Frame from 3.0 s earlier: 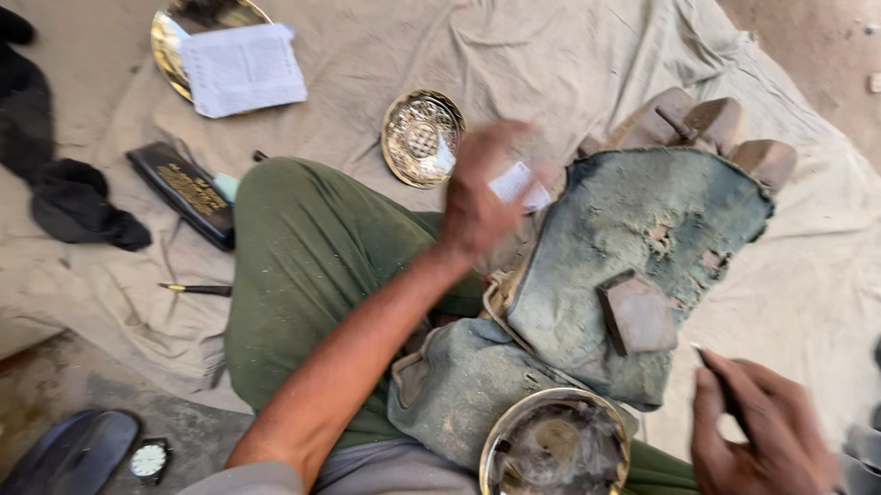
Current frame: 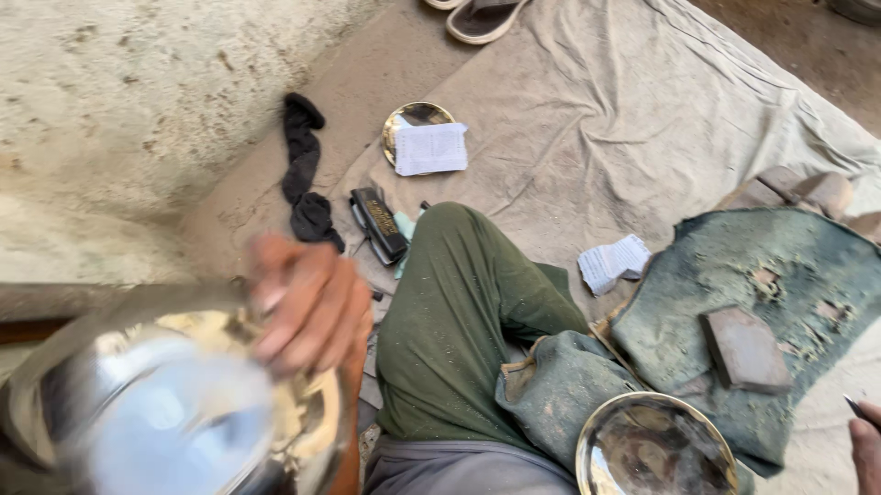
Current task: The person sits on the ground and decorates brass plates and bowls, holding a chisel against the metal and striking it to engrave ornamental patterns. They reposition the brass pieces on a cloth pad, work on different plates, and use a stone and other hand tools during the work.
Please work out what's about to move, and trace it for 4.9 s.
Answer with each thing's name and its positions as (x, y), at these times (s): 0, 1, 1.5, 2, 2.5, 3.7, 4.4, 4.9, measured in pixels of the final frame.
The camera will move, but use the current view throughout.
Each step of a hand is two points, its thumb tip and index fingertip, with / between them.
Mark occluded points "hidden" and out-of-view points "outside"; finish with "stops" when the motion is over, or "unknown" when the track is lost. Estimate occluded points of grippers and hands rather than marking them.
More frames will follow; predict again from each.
engraved brass plate: (172, 406) (574, 246) (551, 217) (547, 201) stops
small dark engraving chisel: (862, 412) (872, 476) outside (794, 340) (785, 325) (786, 355) (836, 375) (817, 383)
left hand: (275, 287)/(280, 293) (561, 209)/(555, 204) (562, 180)/(566, 168) (668, 208)/(679, 183) (721, 312)/(758, 268) (727, 327)/(764, 281) (733, 342)/(774, 297) (735, 339)/(774, 295)
right hand: (853, 434)/(858, 423) (842, 455)/(847, 439) (870, 438)/(880, 424) (776, 338)/(784, 316) (777, 335)/(771, 301) (770, 346)/(761, 314) (807, 355)/(804, 335) (792, 369)/(791, 345)

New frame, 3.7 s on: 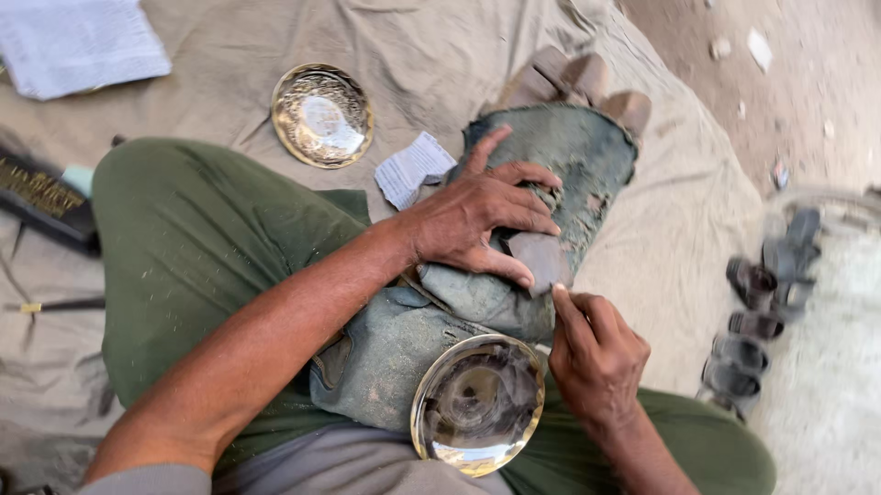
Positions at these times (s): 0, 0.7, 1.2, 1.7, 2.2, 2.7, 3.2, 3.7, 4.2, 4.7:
gray sharpening stone: (535, 258) (538, 264) (537, 263) (534, 261) (533, 259) (542, 265) (540, 262) (535, 256) (389, 190) (271, 137)
small dark engraving chisel: (573, 305) (607, 315) (592, 314) (584, 289) (578, 294) (612, 326) (597, 294) (608, 314) (616, 344) (554, 385)
left hand: (528, 291)/(551, 235) (534, 302)/(559, 248) (534, 296)/(558, 243) (536, 301)/(565, 247) (536, 304)/(564, 250) (542, 307)/(565, 253) (545, 299)/(568, 247) (535, 308)/(556, 245) (301, 201)/(322, 156) (438, 436)/(443, 378)
right hand: (559, 295)/(553, 272) (586, 299)/(583, 282) (574, 302)/(573, 284) (564, 294)/(560, 274) (565, 296)/(559, 272) (591, 309)/(587, 294) (582, 284)/(585, 272) (589, 296)/(590, 281) (594, 325)/(592, 310) (503, 377)/(497, 356)

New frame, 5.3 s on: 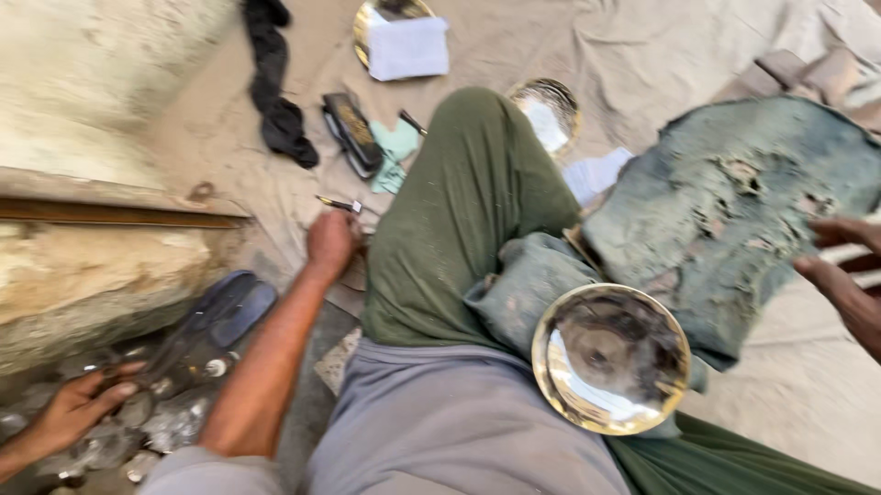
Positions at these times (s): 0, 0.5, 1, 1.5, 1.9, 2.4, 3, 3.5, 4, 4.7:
plain shiny brass plate: (611, 359) (611, 359) (611, 359) (598, 362) (734, 226) (728, 221) stops
small dark engraving chisel: (352, 220) (363, 240) (363, 240) hidden hidden hidden hidden hidden hidden hidden
iron divider compass: hidden hidden hidden (411, 309) (547, 238) (664, 325) hidden hidden (832, 282) (848, 141)
left hand: (354, 216)/(352, 212) (310, 368)/(311, 343) (173, 404)/(188, 376) (348, 337)/(396, 306) (553, 253)/(562, 236) (655, 284)/(674, 273) (602, 298)/(603, 319) (623, 283)/(595, 315) (687, 185)/(700, 224) (767, 192)/(810, 161)

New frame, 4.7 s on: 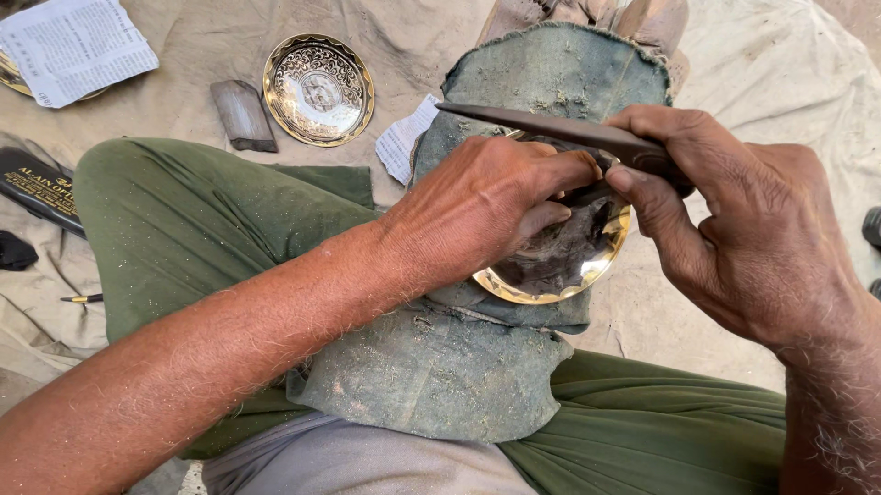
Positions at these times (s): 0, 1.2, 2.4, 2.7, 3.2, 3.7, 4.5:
iron divider compass: (626, 154) (653, 153) (633, 139) (654, 171) (631, 144) (628, 106) (636, 146)
wooden striking stick: hidden hidden hidden hidden (782, 309) (808, 260) (760, 281)
left hand: (564, 224)/(595, 181) (568, 217)/(577, 178) (576, 222)/(579, 184) (578, 228)/(589, 184) (568, 217)/(577, 167) (575, 204)/(578, 163) (573, 218)/(581, 172)
right hand: (620, 184)/(628, 126) (695, 224)/(718, 184) (594, 330)/(605, 312) (610, 328)/(631, 313) (729, 327)/(747, 316) (784, 324)/(803, 316) (743, 345)/(762, 324)

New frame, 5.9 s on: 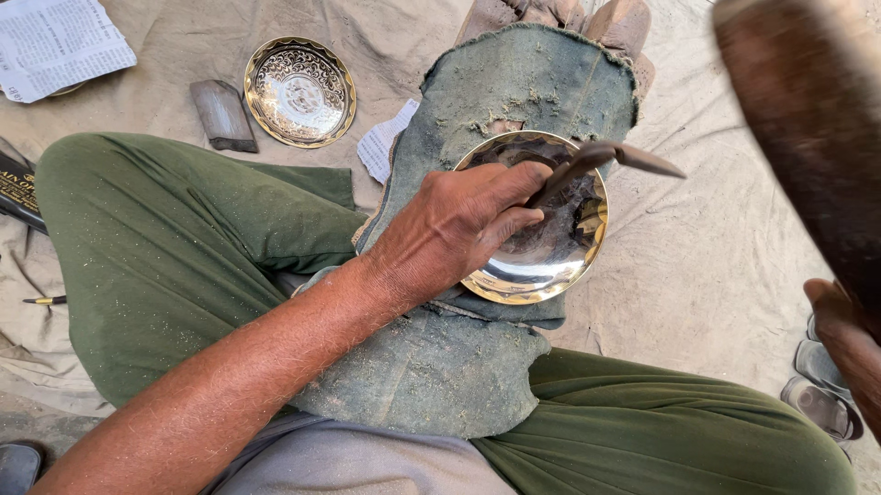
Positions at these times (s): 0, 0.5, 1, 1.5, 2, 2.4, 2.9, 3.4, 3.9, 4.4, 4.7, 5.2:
iron divider compass: (596, 157) (603, 190) (596, 183) (617, 250) (589, 218) hidden hidden hidden hidden hidden hidden (527, 189)
wooden striking stick: (819, 151) (786, 224) (599, 324) (580, 333) stops
left hand: (537, 220)/(544, 174) (534, 232)/(548, 184) (532, 235)/(540, 194) (535, 254)/(542, 232) (535, 259)/(539, 180) (660, 255)/(705, 169) (657, 181)/(689, 122) (638, 146)/(656, 91) (638, 136)/(645, 87) (636, 133)/(643, 81) (623, 139)/(633, 79) (413, 205)/(381, 148)
right hand: (804, 318)/(806, 326) (824, 301)/(827, 305) (658, 357)/(664, 351) (747, 292)/(748, 246) (595, 193)/(613, 187) (638, 214)/(650, 200) (646, 185)/(655, 212) (636, 168)/(660, 192) (646, 165)/(673, 191) (643, 161)/(670, 190) (623, 164)/(664, 182) (530, 191)/(557, 199)

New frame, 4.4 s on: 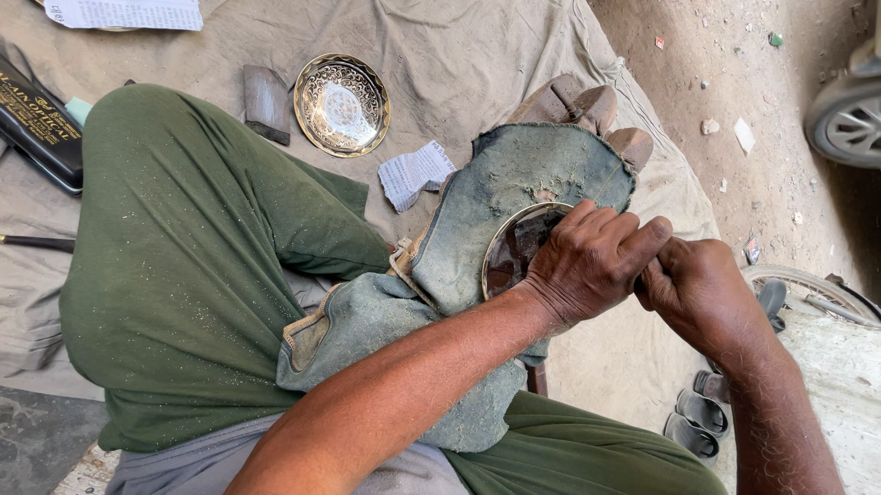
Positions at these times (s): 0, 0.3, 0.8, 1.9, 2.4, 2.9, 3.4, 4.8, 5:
iron divider compass: hidden hidden (573, 266) (511, 247) (537, 267) (540, 255) (546, 266) (532, 270) (556, 263)
left hand: (645, 247)/(663, 220) (638, 249)/(661, 219) (495, 258)/(485, 213) (465, 289)/(468, 210) (482, 217)/(512, 181) (481, 285)/(471, 238) (479, 207)/(491, 214) (475, 230)/(491, 175) (479, 284)/(473, 211)
right hand: (642, 264)/(653, 287) (631, 264)/(652, 281) (580, 270)/(589, 277) (510, 259)/(530, 265) (542, 289)/(552, 275) (542, 243)/(556, 265) (550, 280)/(554, 279) (532, 286)/(545, 277) (561, 244)/(566, 271)

